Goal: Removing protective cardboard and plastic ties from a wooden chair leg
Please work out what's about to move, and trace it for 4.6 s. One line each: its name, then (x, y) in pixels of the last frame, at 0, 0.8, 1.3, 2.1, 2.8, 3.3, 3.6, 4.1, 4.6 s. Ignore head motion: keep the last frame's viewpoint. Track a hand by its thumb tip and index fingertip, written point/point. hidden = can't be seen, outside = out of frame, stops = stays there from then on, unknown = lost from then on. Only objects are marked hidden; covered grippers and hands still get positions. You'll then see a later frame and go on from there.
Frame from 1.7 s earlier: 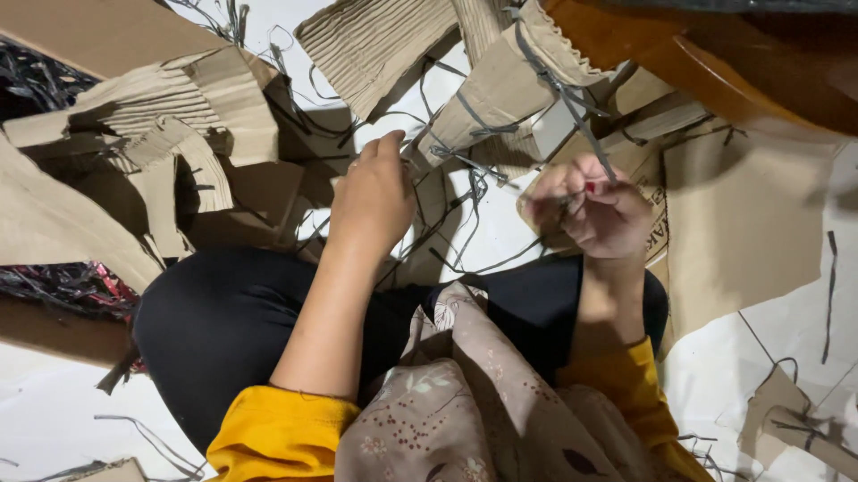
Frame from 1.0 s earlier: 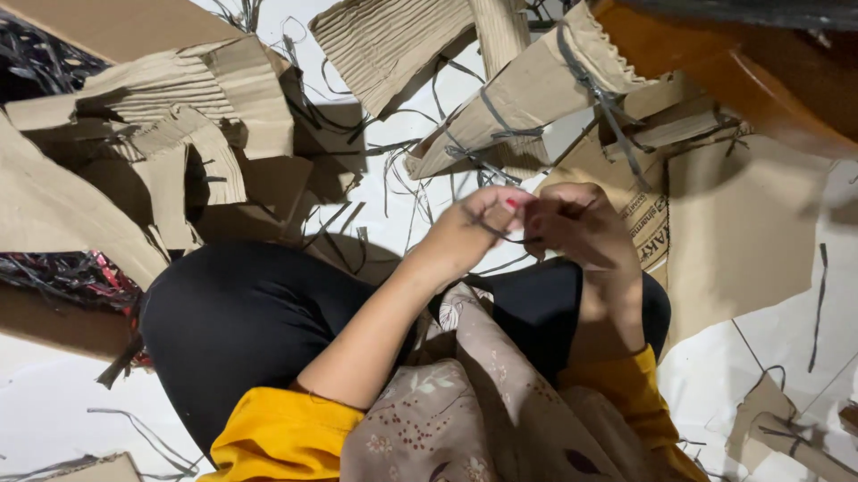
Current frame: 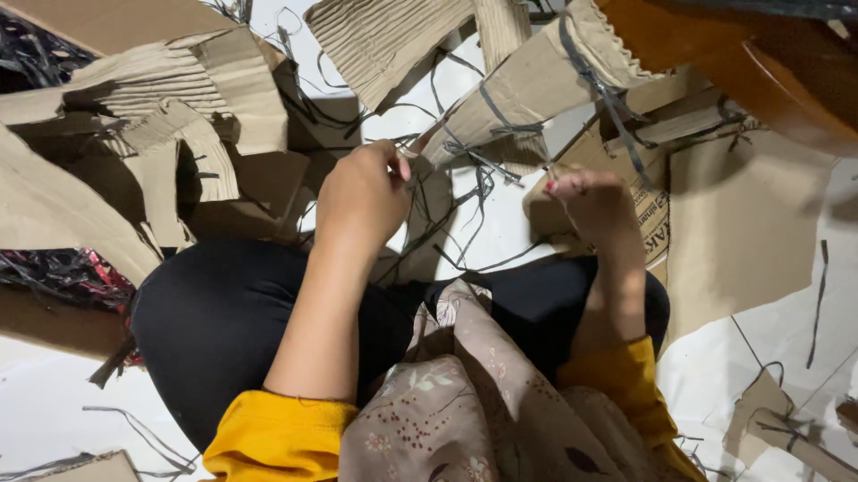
dark plastic tie: (483, 155) (444, 105) (429, 158) (445, 170) (438, 163) (444, 192) (441, 195) (442, 177) (438, 176)
left hand: (395, 189)/(402, 187) (428, 115)/(429, 111) (415, 160)/(422, 164) (453, 180)/(454, 162) (439, 174)/(439, 167) (438, 211)/(446, 202) (439, 220)/(446, 208) (439, 164)/(423, 152) (430, 179)/(440, 172)
right hand: (556, 192)/(557, 192) (508, 108)/(503, 116) (459, 171)/(473, 165) (464, 182)/(464, 190) (447, 177)/(448, 165) (448, 184)/(448, 173) (438, 193)/(440, 184) (443, 194)/(449, 188) (441, 179)/(449, 176)

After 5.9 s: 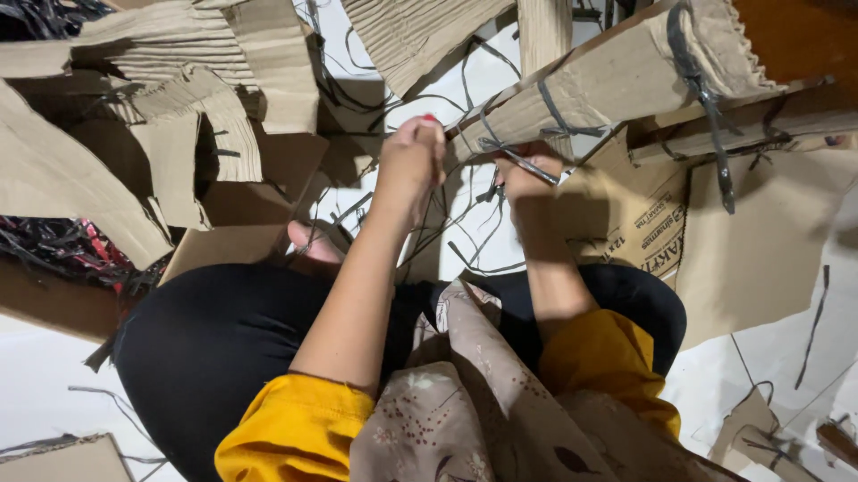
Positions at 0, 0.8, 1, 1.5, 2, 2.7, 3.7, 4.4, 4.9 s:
dark plastic tie: (464, 150) (481, 167) (480, 173) (476, 160) stops
left hand: (427, 120)/(445, 135) (476, 158)/(477, 152) (477, 161)/(482, 151) (477, 171)/(479, 154) (477, 166)/(475, 153) (468, 162)/(467, 167) (463, 163)/(473, 152) (458, 153)/(458, 148) (455, 136)/(456, 127)
right hand: (504, 161)/(504, 173) (493, 189)/(501, 176) (474, 202)/(482, 190) (488, 172)/(482, 162) (475, 172)/(476, 165) (479, 173)/(478, 156) (483, 162)/(501, 155) (470, 180)/(470, 168) (493, 179)/(491, 175)

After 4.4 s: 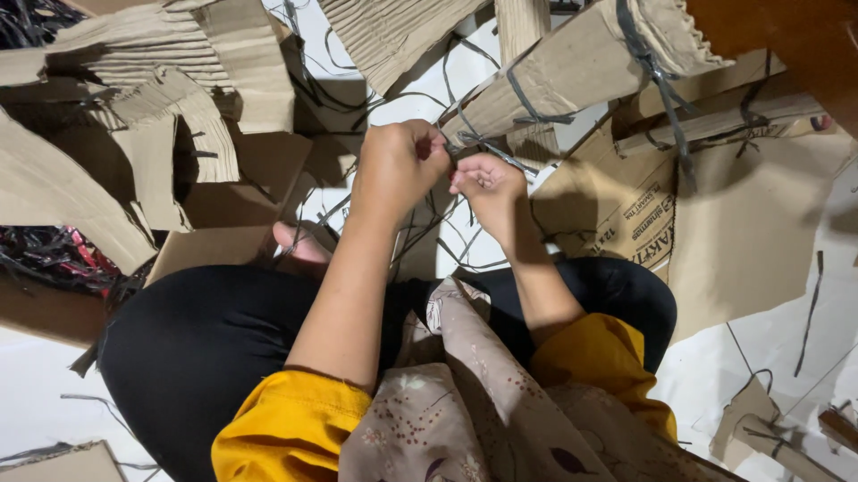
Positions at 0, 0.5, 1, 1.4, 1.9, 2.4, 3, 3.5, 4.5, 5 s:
dark plastic tie: (450, 155) (456, 153) (453, 156) (461, 163) (468, 176) (485, 173) hidden hidden hidden hidden
short corrugated cardboard strip: hidden hidden hidden hidden hidden hidden (509, 264) (481, 390) (472, 354) (454, 215)
dark plastic tie: hidden hidden hidden hidden hidden hidden hidden hidden (474, 179) (546, 160)
left hand: (440, 151)/(440, 147) (435, 135)/(436, 126) (433, 144)/(434, 137) (443, 183)/(439, 172) (453, 183)/(456, 169) (468, 196)/(478, 176) (477, 264)/(482, 258) (499, 410)/(459, 395) (483, 349)/(465, 330) (442, 216)/(435, 195)
right hand: (456, 178)/(454, 167) (480, 177)/(478, 173) (458, 201)/(457, 198) (485, 195)/(494, 173) (470, 208)/(482, 191) (494, 192)/(501, 178) (546, 283)/(529, 283) (524, 203)/(510, 211) (487, 169)/(483, 175) (530, 151)/(540, 168)

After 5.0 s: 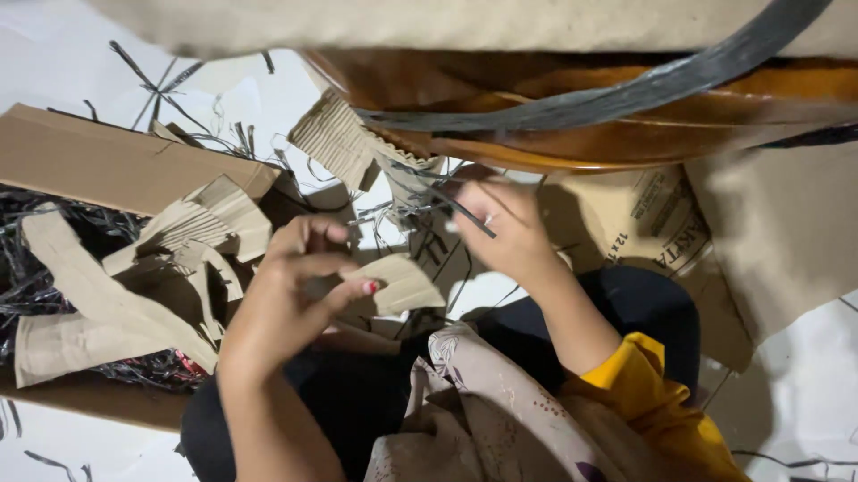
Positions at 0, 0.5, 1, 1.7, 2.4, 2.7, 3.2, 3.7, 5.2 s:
wooden chair with cardboard-covered seat: (563, 67) (571, 12) (569, 12) (623, 25) (664, 94) (757, 73) (752, 112) (739, 88) outside
short corrugated cardboard strip: (382, 287) (359, 273) (373, 251) (513, 261) (545, 303) (562, 326) (380, 324) (361, 285) (447, 306)
dark plastic tie: (466, 214) (432, 210) hidden hidden hidden (744, 321) (451, 209) (436, 227) hidden
left hand: (368, 292)/(365, 275) (412, 248)/(422, 241) (451, 246)/(455, 232) (614, 271)/(619, 266) (646, 295)/(643, 278) (559, 304)/(549, 279) (401, 242)/(397, 268) (395, 222)/(401, 223) (560, 277)/(554, 226)
right hand: (453, 210)/(461, 223) (409, 235)/(421, 210) (439, 218)/(455, 216) (589, 250)/(600, 243) (741, 280)/(750, 262) (698, 333)/(699, 309) (416, 207)/(447, 181) (412, 146)/(425, 135) (519, 276)/(519, 262)

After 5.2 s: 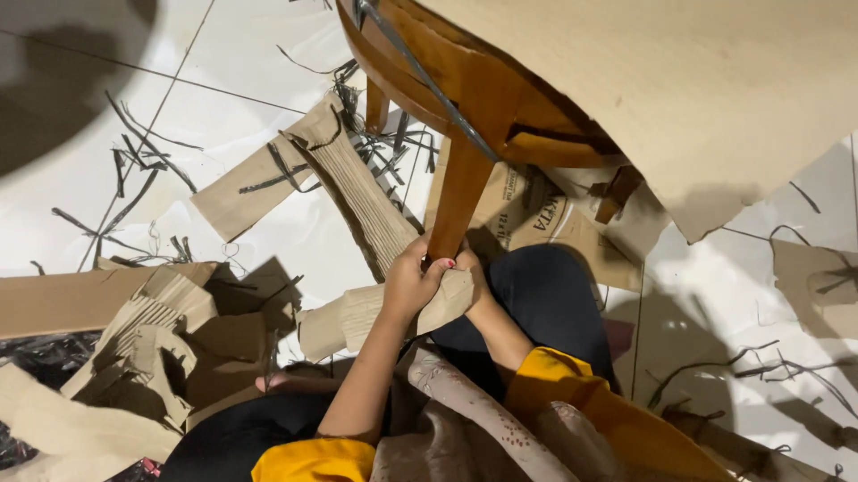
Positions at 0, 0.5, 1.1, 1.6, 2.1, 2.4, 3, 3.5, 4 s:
wooden chair with cardboard-covered seat: (630, 80) (627, 92) (603, 50) (597, 13) (608, 69) (546, 61) (378, 12) (291, 36) (317, 99)
short corrugated cardboard strip: (382, 313) (373, 316) (360, 273) (390, 200) (406, 255) (392, 292) (370, 274) (352, 317) (352, 283)
dark plastic tie: hidden hidden (477, 288) hidden hidden hidden (525, 136) (380, 132) (426, 292)
left hand: (458, 258)/(440, 224) (452, 262)/(440, 237) (362, 179)/(375, 166) (404, 114)/(406, 109) (404, 178)/(407, 170) (394, 214)/(397, 206) (347, 190)/(336, 182) (331, 259)/(324, 246) (303, 248)/(307, 249)
right hand: (437, 276)/(437, 268) (440, 282)/(440, 277) (455, 275)/(451, 270) (480, 171)/(476, 146) (539, 210)/(542, 210) (520, 224)/(532, 228) (480, 112)/(488, 120) (307, 113)/(317, 104) (389, 329)/(427, 308)

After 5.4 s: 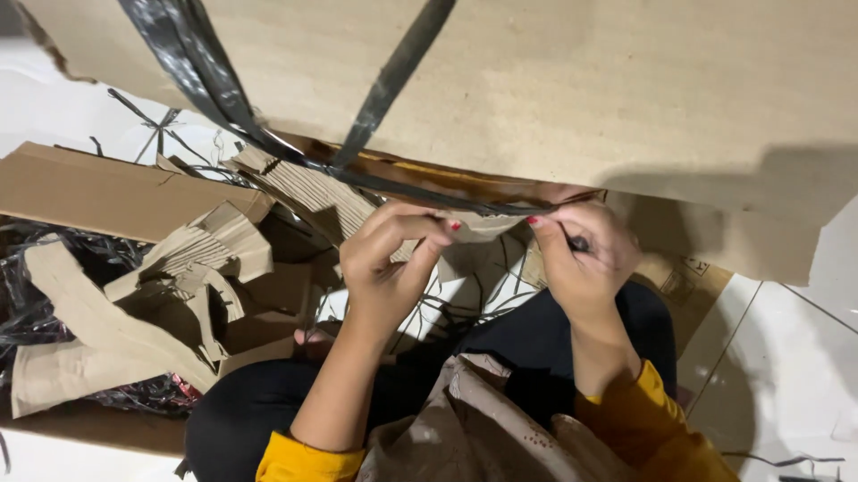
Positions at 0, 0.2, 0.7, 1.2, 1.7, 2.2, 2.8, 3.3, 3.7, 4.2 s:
short corrugated cardboard strip: (480, 225) (484, 224) (503, 219) (503, 219) (499, 217) (491, 214) (495, 210) (487, 210) (496, 212) (492, 223)
dark plastic tie: (578, 244) (579, 234) (589, 201) (601, 236) (595, 250) (558, 205) (494, 205) (436, 205) (429, 206) (463, 219)
left hand: (462, 230)/(453, 242) (458, 228)/(470, 230) (475, 229)/(481, 235) (481, 231)/(482, 233) (481, 227)/(469, 227) (482, 229)/(470, 234) (471, 213)/(443, 204) (466, 213)/(423, 223) (459, 225)/(443, 260) (502, 303)/(502, 301)
right hand: (526, 213)/(545, 218) (535, 203)/(552, 207) (575, 209)/(581, 213) (593, 259)/(590, 225) (611, 265)/(588, 222) (534, 207)/(561, 188) (482, 236)/(496, 197) (489, 230)/(506, 201) (515, 211)/(581, 204) (459, 264)/(468, 232)

